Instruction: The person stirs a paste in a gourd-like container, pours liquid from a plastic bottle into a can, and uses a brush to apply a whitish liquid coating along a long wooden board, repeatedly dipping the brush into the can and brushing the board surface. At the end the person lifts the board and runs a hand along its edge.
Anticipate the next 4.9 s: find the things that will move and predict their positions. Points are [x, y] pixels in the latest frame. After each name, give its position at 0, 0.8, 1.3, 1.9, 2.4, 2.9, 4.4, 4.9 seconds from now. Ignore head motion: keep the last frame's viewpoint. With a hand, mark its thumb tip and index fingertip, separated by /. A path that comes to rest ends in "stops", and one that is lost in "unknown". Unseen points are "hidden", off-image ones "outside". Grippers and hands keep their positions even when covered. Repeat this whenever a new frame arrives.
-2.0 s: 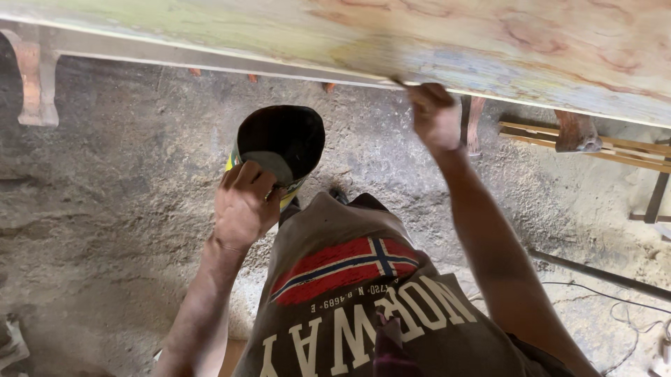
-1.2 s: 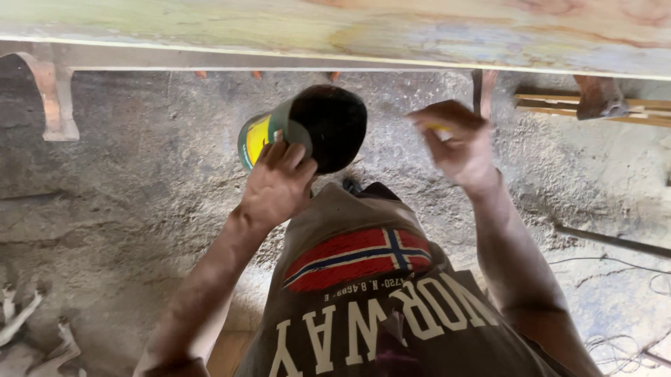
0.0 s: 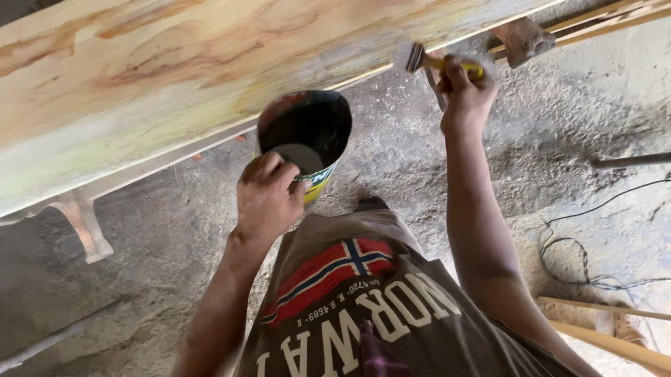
green and yellow tin can: [304, 145] [306, 156] [338, 141] [372, 126] [397, 116] [410, 114] [202, 232] [124, 265]
yellow-handled paintbrush: [435, 62] [450, 56] [468, 47] [498, 41] [561, 23] [603, 4] [244, 209] [176, 217]
left hand: [306, 184]/[294, 180] [308, 188]/[296, 185] [333, 175]/[325, 170] [364, 162]/[358, 155] [390, 152]/[383, 145] [404, 150]/[396, 144] [230, 261]/[229, 261] [160, 294]/[152, 294]
right hand: [452, 61]/[447, 60] [458, 61]/[448, 56] [470, 49]/[463, 44] [531, 35]/[511, 36] [587, 19]/[566, 16] outside [255, 211]/[247, 211] [182, 212]/[171, 213]

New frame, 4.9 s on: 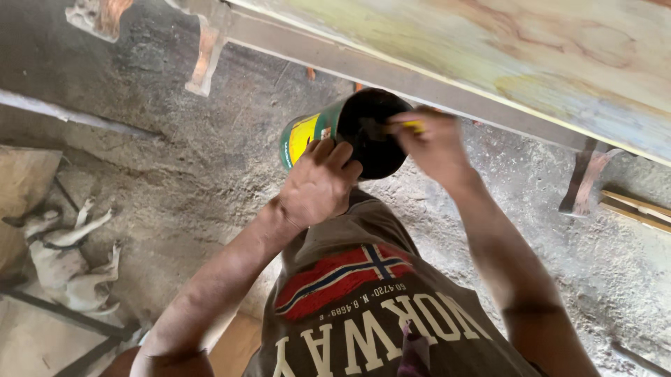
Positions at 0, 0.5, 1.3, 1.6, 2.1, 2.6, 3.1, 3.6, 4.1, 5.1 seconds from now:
green and yellow tin can: [346, 134] [281, 69] [217, 66] [234, 57] [248, 47] [267, 54] [290, 70] [272, 65] [247, 43] outside
yellow-handled paintbrush: [392, 128] [479, 78] [473, 66] [392, 26] outside [477, 25] [545, 91] [299, 90] [300, 58] [420, 67]
left hand: [348, 182]/[346, 178] [266, 115]/[259, 111] [199, 100]/[191, 91] [214, 91]/[210, 81] [225, 82]/[218, 70] [243, 90]/[234, 80] [262, 104]/[256, 95] [261, 110]/[261, 107] [239, 87]/[238, 82] outside
right hand: [401, 128]/[393, 122] [485, 67]/[480, 70] [490, 61]/[476, 75] [408, 18]/[396, 17] outside/[371, 0] [486, 20]/[475, 41] [564, 85]/[547, 98] [303, 91]/[302, 95] [312, 56]/[307, 53] [437, 57]/[419, 70]

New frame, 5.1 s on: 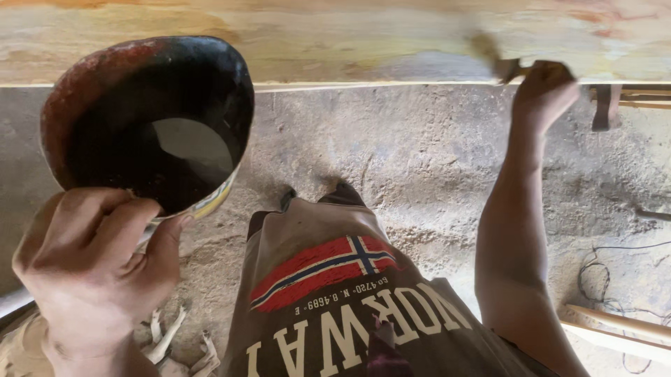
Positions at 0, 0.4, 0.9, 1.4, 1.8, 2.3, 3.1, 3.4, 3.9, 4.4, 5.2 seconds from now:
green and yellow tin can: [150, 128] [66, 144] [24, 167] outside outside [87, 151] [215, 154] [250, 125] [251, 143] [267, 136] [300, 138]
yellow-handled paintbrush: [520, 70] [239, 74] [367, 51] [318, 41] [269, 29] [406, 23] [382, 66] [370, 87] [358, 29] [515, 27] [480, 27]
left hand: [162, 214]/[151, 215] [95, 222]/[82, 224] [63, 233]/[54, 241] [55, 244]/[26, 253] [43, 236]/[14, 245] [101, 220]/[101, 222] [233, 226]/[231, 221] [265, 192]/[250, 187] [252, 195]/[242, 197] [262, 189]/[252, 192] [302, 186]/[290, 181]
right hand: [539, 57]/[520, 74] [255, 70]/[246, 69] [375, 41]/[364, 51] [329, 20]/[326, 22] [273, 13]/[267, 24] [413, 2]/[409, 7] [261, 152]/[259, 153] [402, 79]/[390, 77] [364, 18]/[361, 18] outside/[518, 20] [500, 15]/[490, 32]

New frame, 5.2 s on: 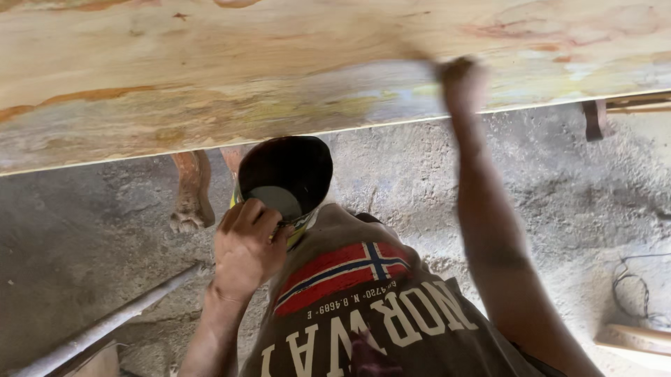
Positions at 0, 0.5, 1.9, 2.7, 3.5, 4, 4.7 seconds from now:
green and yellow tin can: [283, 186] [301, 184] [364, 176] [393, 175] [450, 247] [482, 194] [414, 165]
yellow-handled paintbrush: [438, 70] [506, 89] [474, 52] [508, 135] [464, 245] [543, 223] [578, 92]
left hand: [289, 229]/[277, 226] [302, 225]/[291, 223] [358, 214]/[352, 210] [390, 215]/[387, 211] [416, 275]/[418, 270] [450, 228]/[447, 224] [404, 206]/[401, 201]
right hand: [453, 59]/[448, 73] [526, 68]/[514, 82] [502, 43]/[491, 43] [516, 138]/[513, 132] [469, 255]/[472, 248] [568, 234]/[558, 226] [581, 96]/[569, 103]

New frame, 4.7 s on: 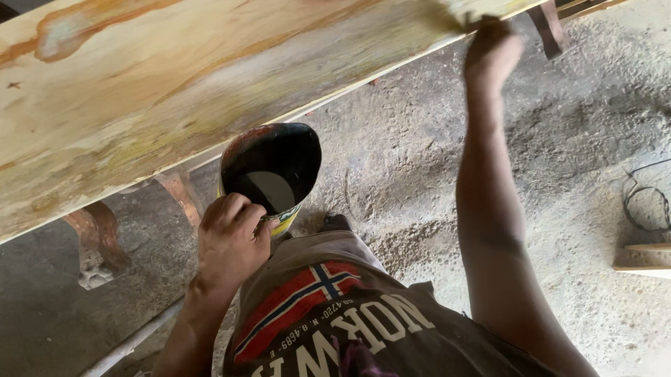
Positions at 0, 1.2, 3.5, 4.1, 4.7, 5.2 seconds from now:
green and yellow tin can: [269, 175] [281, 170] [193, 215] [204, 238] [186, 232] [176, 251]
yellow-handled paintbrush: [475, 23] hidden [225, 21] [250, 81] [268, 127] [302, 121]
left hand: [273, 220]/[263, 218] [278, 212]/[274, 208] [210, 264]/[201, 267] [229, 275]/[230, 274] [202, 268]/[187, 269] [188, 284]/[173, 286]

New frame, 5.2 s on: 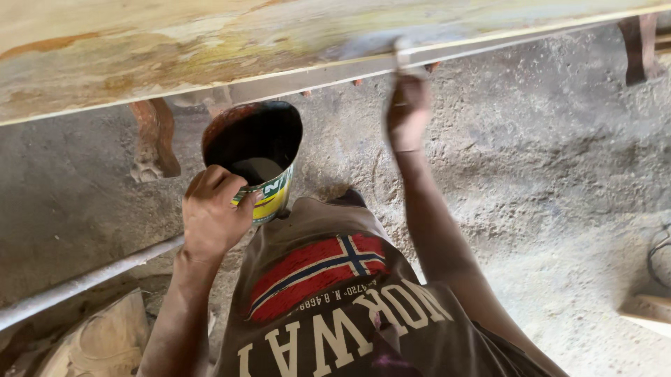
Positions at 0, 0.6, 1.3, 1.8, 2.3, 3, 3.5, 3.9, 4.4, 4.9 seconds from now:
green and yellow tin can: [254, 157] [278, 152] [340, 125] [337, 124] [202, 187] [45, 227] [12, 223] [3, 226] outside outside
yellow-handled paintbrush: [402, 63] [533, 13] [539, 31] [417, 38] [329, 39] [222, 104] [134, 119] [225, 60] [215, 19] [1, 48]
left hand: [255, 194]/[244, 190] [275, 194]/[265, 190] [331, 170]/[323, 160] [331, 170]/[324, 164] [215, 234]/[204, 230] [64, 266]/[42, 266] [38, 266]/[13, 268] [37, 268]/[13, 270] outside outside
right hand: [402, 76]/[397, 69] outside [554, 27]/[548, 20] [438, 45]/[430, 32] [329, 45]/[325, 48] [224, 100]/[214, 102] [151, 116]/[140, 120] [232, 57]/[219, 54] [220, 6]/[220, 10] [38, 63]/[17, 57]

